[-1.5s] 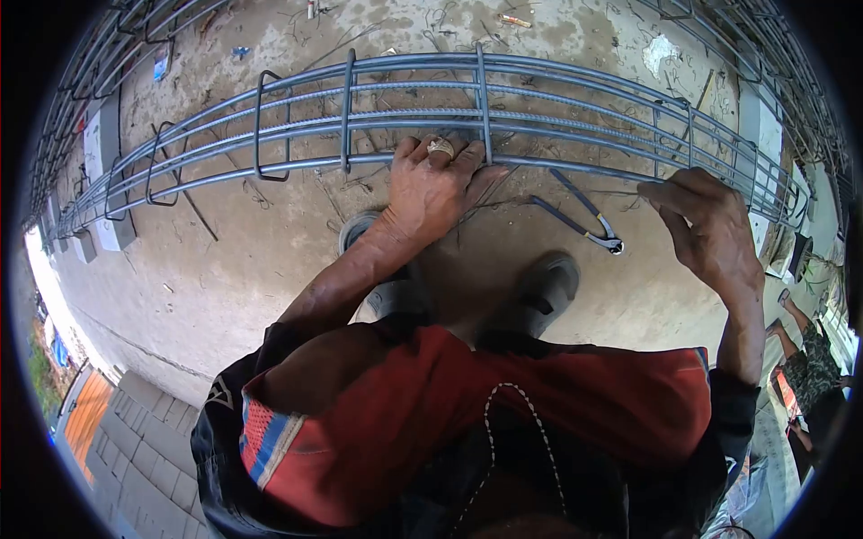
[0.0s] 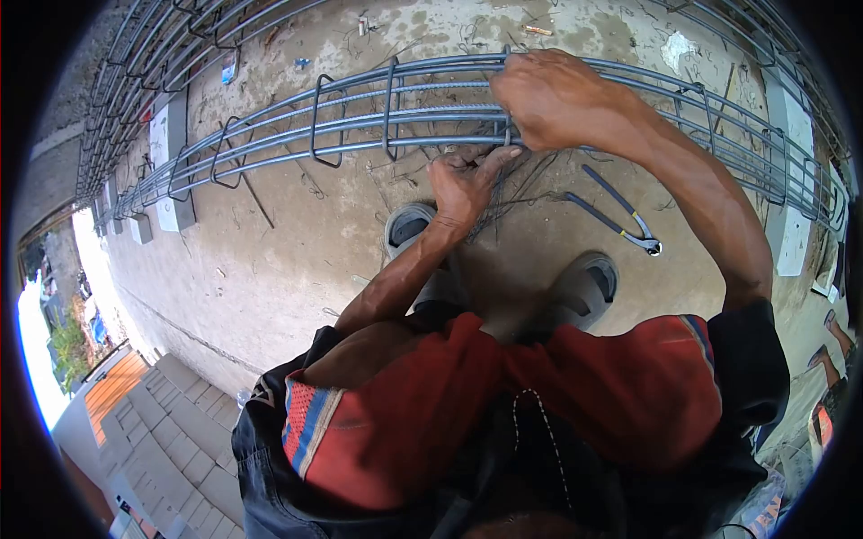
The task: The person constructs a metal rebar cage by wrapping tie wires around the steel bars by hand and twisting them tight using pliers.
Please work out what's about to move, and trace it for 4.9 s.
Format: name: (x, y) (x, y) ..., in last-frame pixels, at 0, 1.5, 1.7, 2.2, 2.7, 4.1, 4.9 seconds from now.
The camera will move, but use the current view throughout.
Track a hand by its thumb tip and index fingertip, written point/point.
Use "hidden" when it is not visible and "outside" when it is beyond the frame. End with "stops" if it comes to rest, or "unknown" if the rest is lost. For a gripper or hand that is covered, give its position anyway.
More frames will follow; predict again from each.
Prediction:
thin tie wire: hidden hidden hidden hidden (511, 188) (512, 111) (480, 115)
left hand: (511, 153)/(498, 148) (513, 149)/(511, 158) (512, 155)/(512, 162) (506, 156)/(499, 164) (504, 177)/(496, 183) (515, 120)/(511, 118) (499, 127)/(503, 126)
right hand: (521, 135)/(508, 113) (526, 171)/(534, 144) (521, 193)/(520, 165) (518, 205)/(506, 178) (516, 208)/(513, 186) (510, 93)/(515, 94) (495, 112)/(497, 104)

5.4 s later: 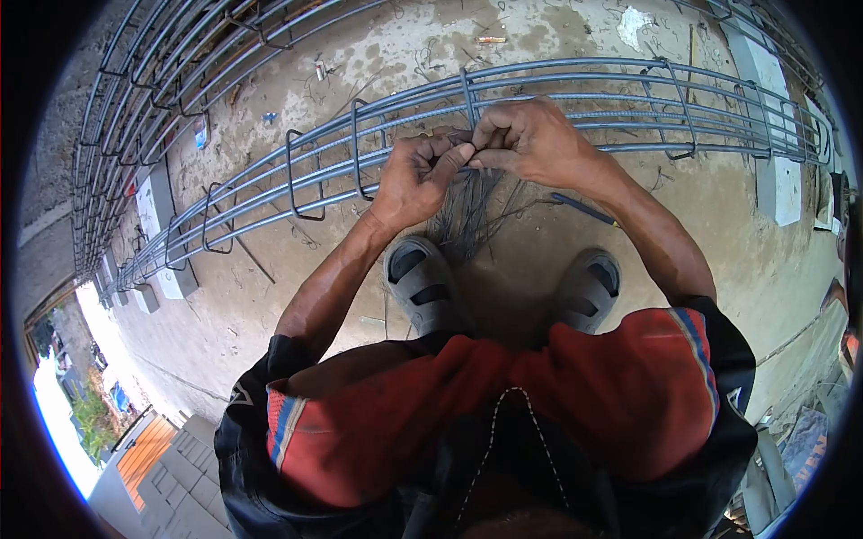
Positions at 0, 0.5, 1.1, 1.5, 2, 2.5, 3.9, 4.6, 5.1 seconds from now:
pincer pliers with blue and yellow handles: (588, 208) (588, 208) (588, 208) (588, 208) (588, 208) (588, 208) (553, 197) (589, 274) (562, 329)
thin tie wire: (471, 156) (478, 159) (483, 157) (471, 157) (480, 159) (461, 176) (486, 186) stops
left hand: (468, 149)/(477, 150) (471, 158)/(478, 153) (473, 158)/(479, 146) (457, 155)/(460, 151) (512, 114)/(505, 102) (485, 121)/(480, 99) (480, 114)/(504, 105) (489, 112)/(481, 97) (489, 110)/(477, 98)
right hand: (478, 160)/(475, 143) (483, 166)/(478, 153) (484, 155)/(483, 149) (489, 160)/(486, 152) (502, 198)/(481, 173) (491, 178)/(488, 157) (593, 220)/(598, 181) (601, 275)/(594, 267) (594, 342)/(603, 307)

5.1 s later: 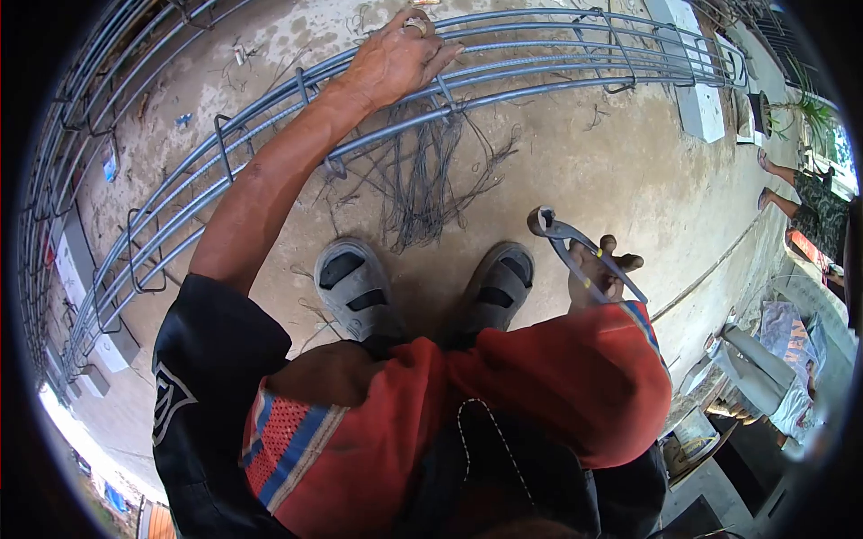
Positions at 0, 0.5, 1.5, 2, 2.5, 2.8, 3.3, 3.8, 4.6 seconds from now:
pincer pliers with blue and yellow handles: (580, 251) (536, 227) (574, 135) (561, 120) (536, 115) (547, 123) (537, 151) (524, 181) (516, 170)
thin tie wire: (471, 127) (471, 127) (471, 127) (464, 136) (440, 132) (454, 130) (438, 134) (453, 138) (434, 118)
left hand: (453, 55)/(433, 48) (456, 56)/(437, 54) (460, 61)/(439, 57) (450, 59)/(444, 59) (448, 59)/(447, 59) (447, 60)/(446, 57) (454, 53)/(453, 51) (425, 122)/(451, 86) (423, 113)/(444, 72)
right hand: (605, 260)/(603, 225) (573, 262)/(569, 239) (594, 164)/(582, 112) (579, 145)/(563, 72) (536, 116)/(550, 90) (548, 127)/(563, 99) (508, 149)/(542, 186) (498, 177)/(515, 224) (498, 180)/(512, 217)

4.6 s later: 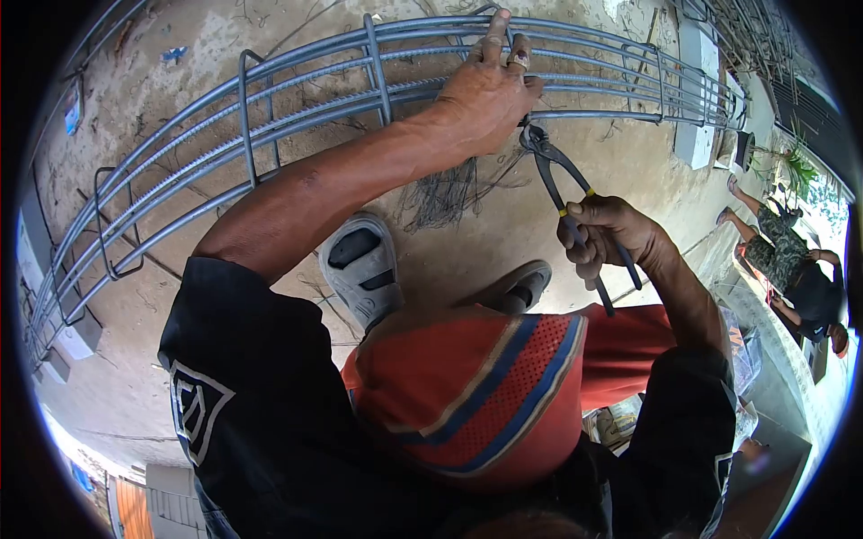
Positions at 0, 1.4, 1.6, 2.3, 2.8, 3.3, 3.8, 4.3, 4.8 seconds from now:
pincer pliers with blue and yellow handles: (569, 193) (558, 220) (558, 219) (546, 200) (546, 227) (549, 216) (541, 204) (541, 209) (564, 201)
left hand: (490, 108)/(524, 76) (548, 170)/(588, 149) (547, 191)/(561, 178) (512, 37)/(505, 18) (543, 187)/(590, 154) (542, 224)/(551, 204) (514, 15)/(516, 24) (505, 36)/(498, 22) (507, 28)/(506, 17)
right hand: (570, 211)/(572, 244) (582, 216)/(528, 232) (554, 265)/(575, 223) (555, 245)/(539, 231) (568, 247)/(518, 254) (546, 283)/(594, 237) (554, 242)/(528, 259) (529, 282)/(565, 224) (558, 241)/(594, 201)

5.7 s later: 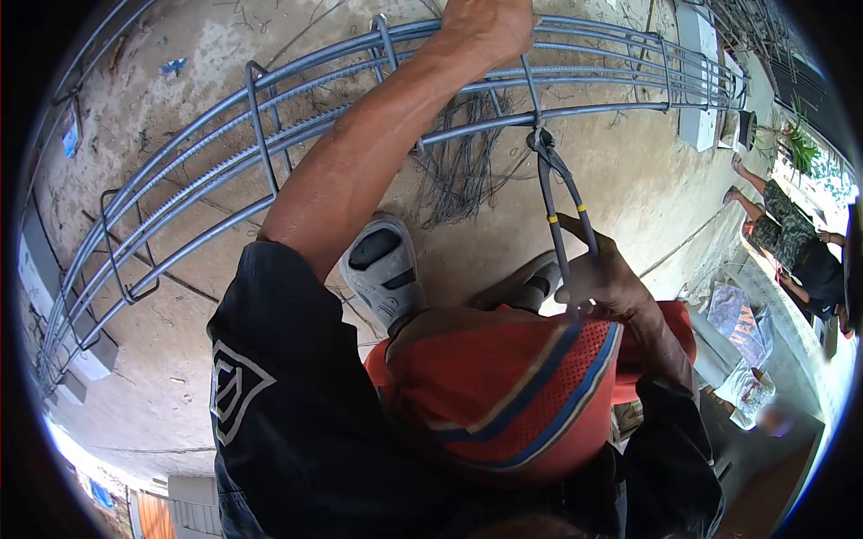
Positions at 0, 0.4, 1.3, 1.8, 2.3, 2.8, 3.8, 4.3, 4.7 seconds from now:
pincer pliers with blue and yellow handles: (564, 205) (589, 184) (589, 184) (549, 207) (579, 184) (550, 205) (549, 190) (547, 186) (541, 192)
thin tie wire: (538, 127) (541, 132) (545, 133) (539, 136) (543, 134) (531, 130) (523, 125) (525, 118) (519, 114)
left hand: (520, 19)/(502, 14) (528, 18)/(498, 15) (529, 20)/(494, 20) (528, 19)/(498, 13) (529, 17)/(500, 15) (549, 35)/(515, 2) (576, 173)/(559, 173) (581, 170)/(558, 169) (568, 166)/(559, 173)
right hand: (568, 289)/(560, 222) (609, 234)/(626, 170) (597, 225)/(621, 181) (564, 222)/(529, 247) (585, 224)/(610, 171) (564, 213)/(528, 240) (563, 237)/(536, 233) (557, 249)/(538, 225) (563, 219)/(538, 225)

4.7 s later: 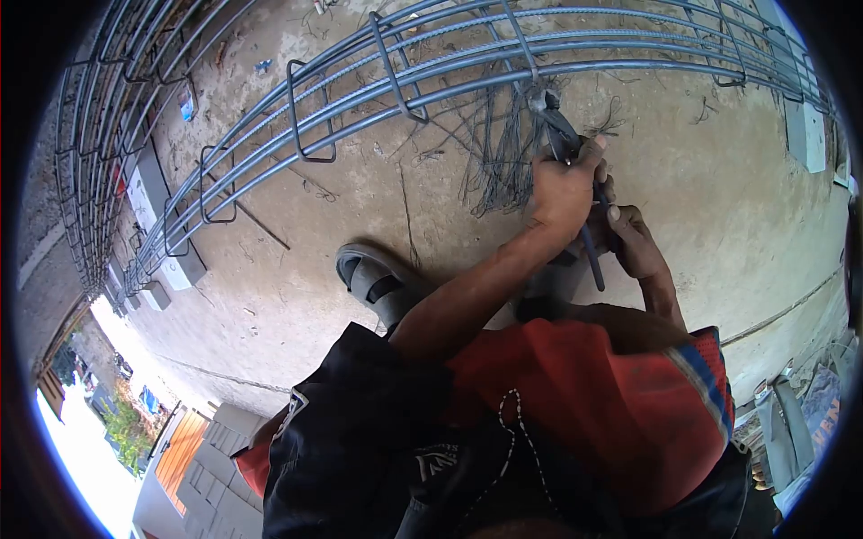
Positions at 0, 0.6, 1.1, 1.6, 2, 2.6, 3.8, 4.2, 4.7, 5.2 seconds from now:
left hand: (599, 138)/(595, 151) (575, 134)/(616, 137) (572, 129)/(620, 149) (599, 138)/(615, 134) (599, 136)/(605, 143) (612, 172)/(614, 178) (558, 137)/(604, 160) (556, 141)/(605, 167) (560, 136)/(603, 174) (603, 149)/(584, 173)
right hand: (606, 210)/(580, 218) (631, 211)/(617, 222) (628, 209)/(614, 216) (621, 214)/(623, 199) (602, 220)/(621, 192) (586, 220)/(572, 232) (595, 228)/(573, 216) (601, 240)/(572, 230) (586, 226)/(557, 222) (600, 231)/(575, 211)

